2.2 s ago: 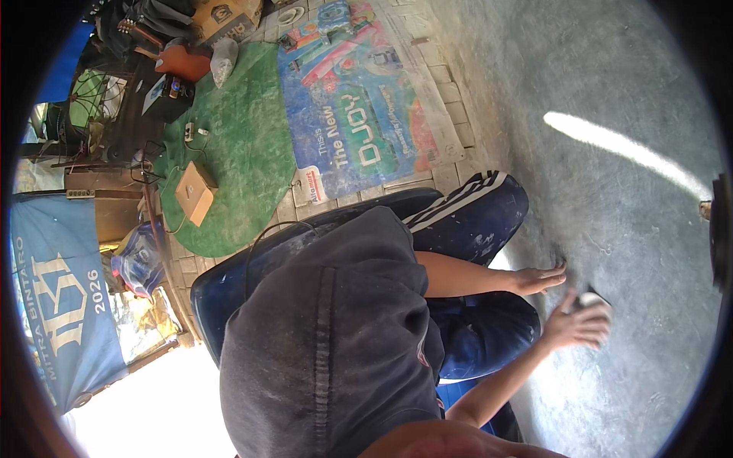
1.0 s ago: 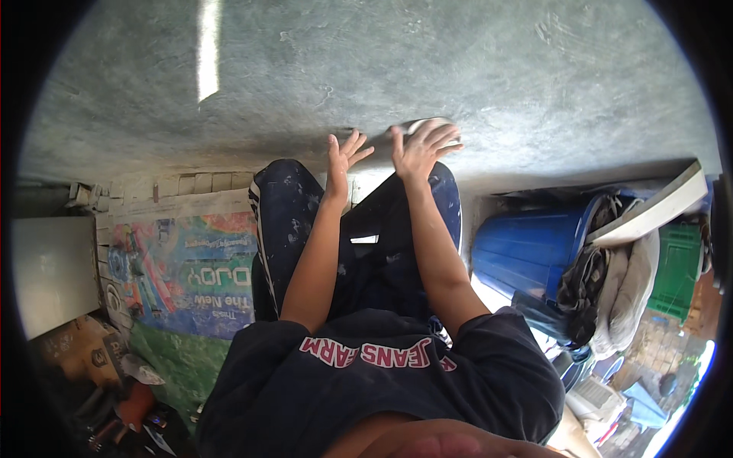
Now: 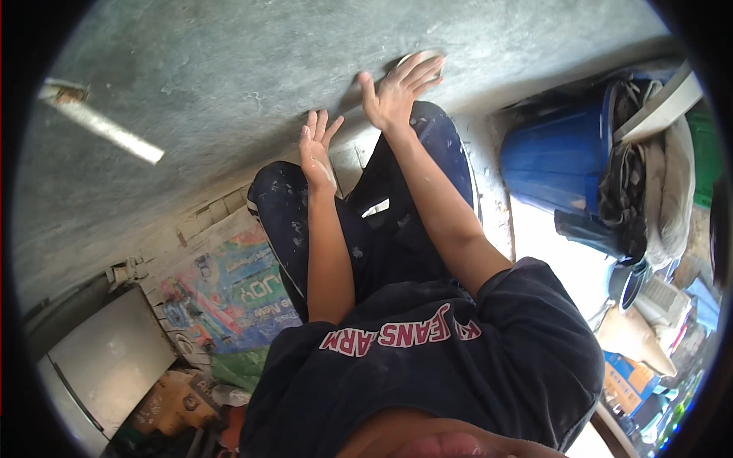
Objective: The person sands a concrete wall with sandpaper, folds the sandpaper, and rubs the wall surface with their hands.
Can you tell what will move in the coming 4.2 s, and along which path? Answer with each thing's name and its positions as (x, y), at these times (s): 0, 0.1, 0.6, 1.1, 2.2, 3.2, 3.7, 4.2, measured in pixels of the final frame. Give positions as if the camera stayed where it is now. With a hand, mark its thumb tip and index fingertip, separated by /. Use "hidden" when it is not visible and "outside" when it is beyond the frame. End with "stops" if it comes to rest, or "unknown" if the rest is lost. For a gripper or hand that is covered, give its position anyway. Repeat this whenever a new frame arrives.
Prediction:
small piece of sandpaper: (419, 64) (415, 43) (374, 64) (359, 67) (313, 103) (395, 101) (372, 106) (429, 81)
left hand: (301, 128)/(315, 111) (306, 130)/(315, 111) (303, 131)/(317, 110) (291, 136)/(317, 110) (273, 135)/(309, 111) (324, 121)/(320, 108) (361, 123)/(362, 119) (340, 117)/(282, 108)
right hand: (354, 77)/(418, 48) (340, 73)/(403, 28) (318, 98)/(363, 48) (304, 111)/(339, 57) (308, 119)/(305, 99) (404, 98)/(397, 78) (363, 110)/(378, 97) (416, 74)/(427, 73)

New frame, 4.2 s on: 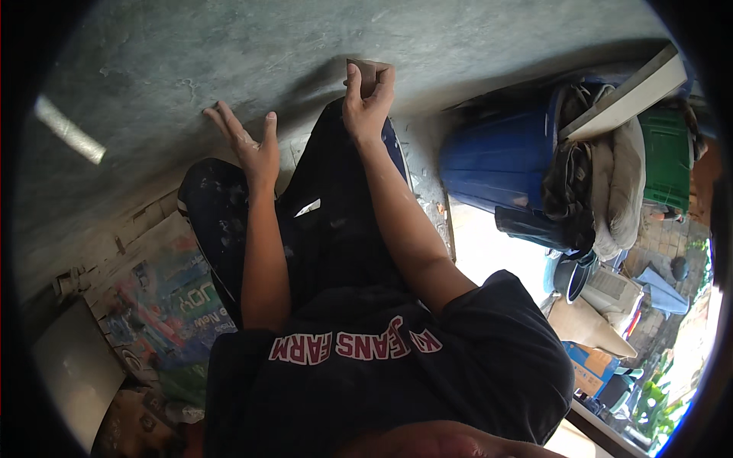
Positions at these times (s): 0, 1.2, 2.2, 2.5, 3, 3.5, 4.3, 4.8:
small piece of sandpaper: (366, 76) (344, 74) (340, 82) (341, 79) (337, 79) (334, 75) (328, 77) (324, 76)
left hand: (271, 112)/(215, 102) (282, 118)/(223, 98) (287, 122)/(222, 102) (286, 122)/(220, 102) (286, 123)/(220, 102) (285, 119)/(221, 98) (281, 119)/(216, 105) (276, 122)/(213, 107)
right hand: (353, 68)/(365, 67) (334, 68)/(342, 67) (335, 70)/(339, 73) (333, 71)/(335, 70) (332, 68)/(334, 69) (330, 72)/(332, 72) (324, 71)/(330, 77) (320, 72)/(329, 78)

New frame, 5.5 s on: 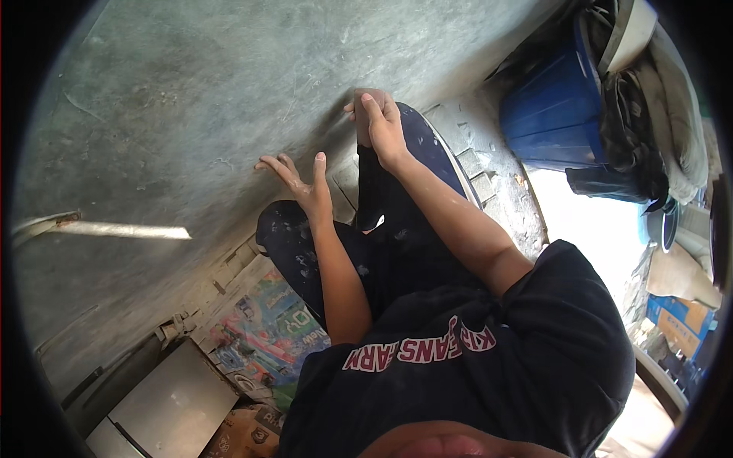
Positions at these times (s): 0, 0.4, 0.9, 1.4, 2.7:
small piece of sandpaper: (366, 112) (357, 95) (347, 101) (351, 96) (361, 102)
left hand: (321, 155)/(262, 158) (333, 156)/(271, 150) (330, 157)/(272, 149) (330, 155)/(269, 150) (316, 164)/(318, 157)
right hand: (360, 95)/(357, 102) (346, 89)/(356, 89) (344, 105)/(342, 98) (348, 100)/(347, 92) (350, 98)/(357, 95)

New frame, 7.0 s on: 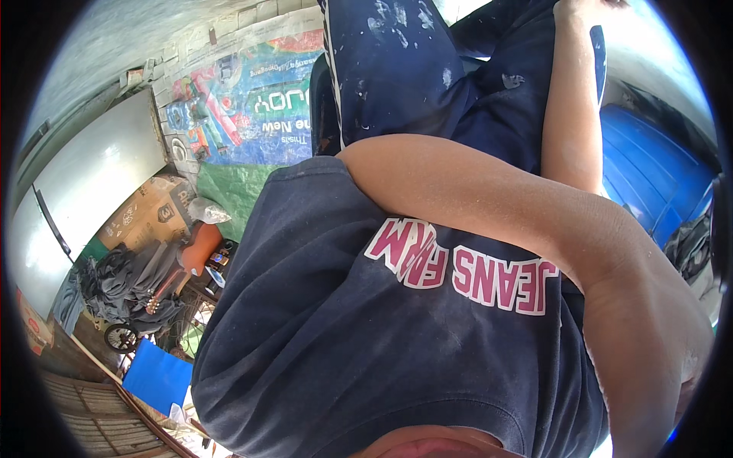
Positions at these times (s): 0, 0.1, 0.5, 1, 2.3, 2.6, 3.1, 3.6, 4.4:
small piece of sandpaper: hidden (619, 5) (596, 2) (611, 3) outside outside outside outside outside
left hand: (591, 290)/(563, 265) (593, 292)/(566, 266) (671, 237)/(642, 237) unknown

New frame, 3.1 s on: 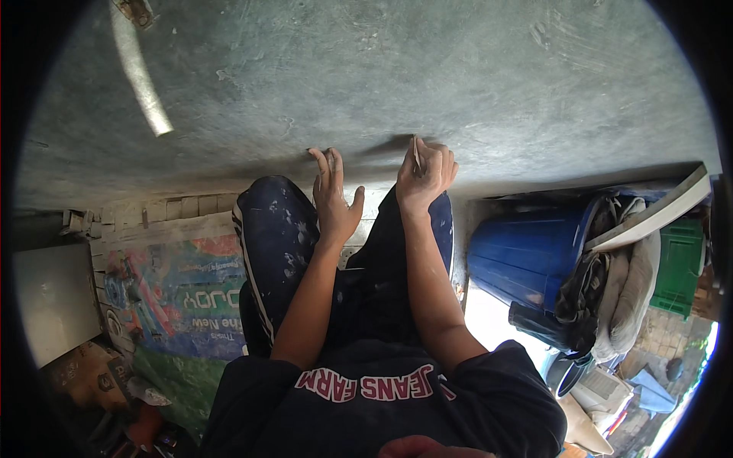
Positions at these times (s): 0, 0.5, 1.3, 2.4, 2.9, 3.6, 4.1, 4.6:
small piece of sandpaper: (417, 156) (420, 157) (413, 159) (411, 158) (398, 165) (431, 161) (417, 162) (419, 161)
right hand: (411, 143)/(416, 148) (413, 145)/(417, 150) (408, 145)/(412, 151) (405, 144)/(409, 150) (386, 157)/(393, 160) (422, 147)/(425, 152) (409, 150)/(413, 160) (408, 147)/(413, 156)

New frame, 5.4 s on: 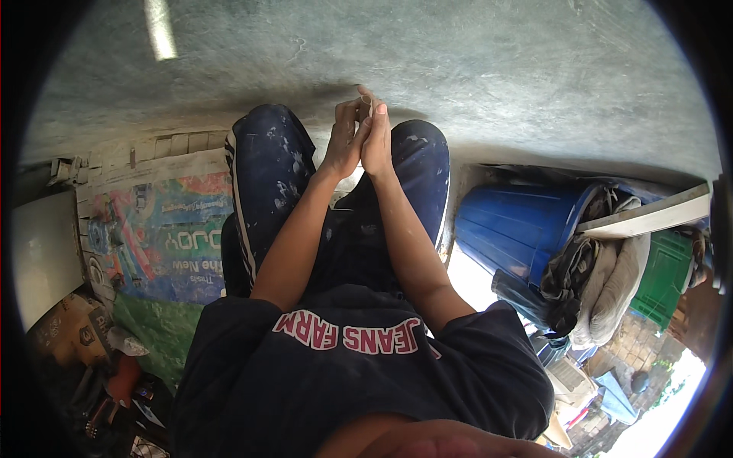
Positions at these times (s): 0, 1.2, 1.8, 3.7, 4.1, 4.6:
small piece of sandpaper: (368, 109) (357, 122) (356, 122) (352, 119) (375, 121) (435, 110)
left hand: (369, 118)/(365, 100) (343, 101)/(348, 110) (338, 101)/(344, 112) (338, 102)/(343, 108) (321, 104)/(370, 109) (349, 113)/(330, 99)
right hand: (382, 107)/(363, 91) (374, 102)/(368, 106) (373, 105)/(366, 106) (355, 107)/(362, 102) (361, 115)/(382, 96) (431, 96)/(430, 104)

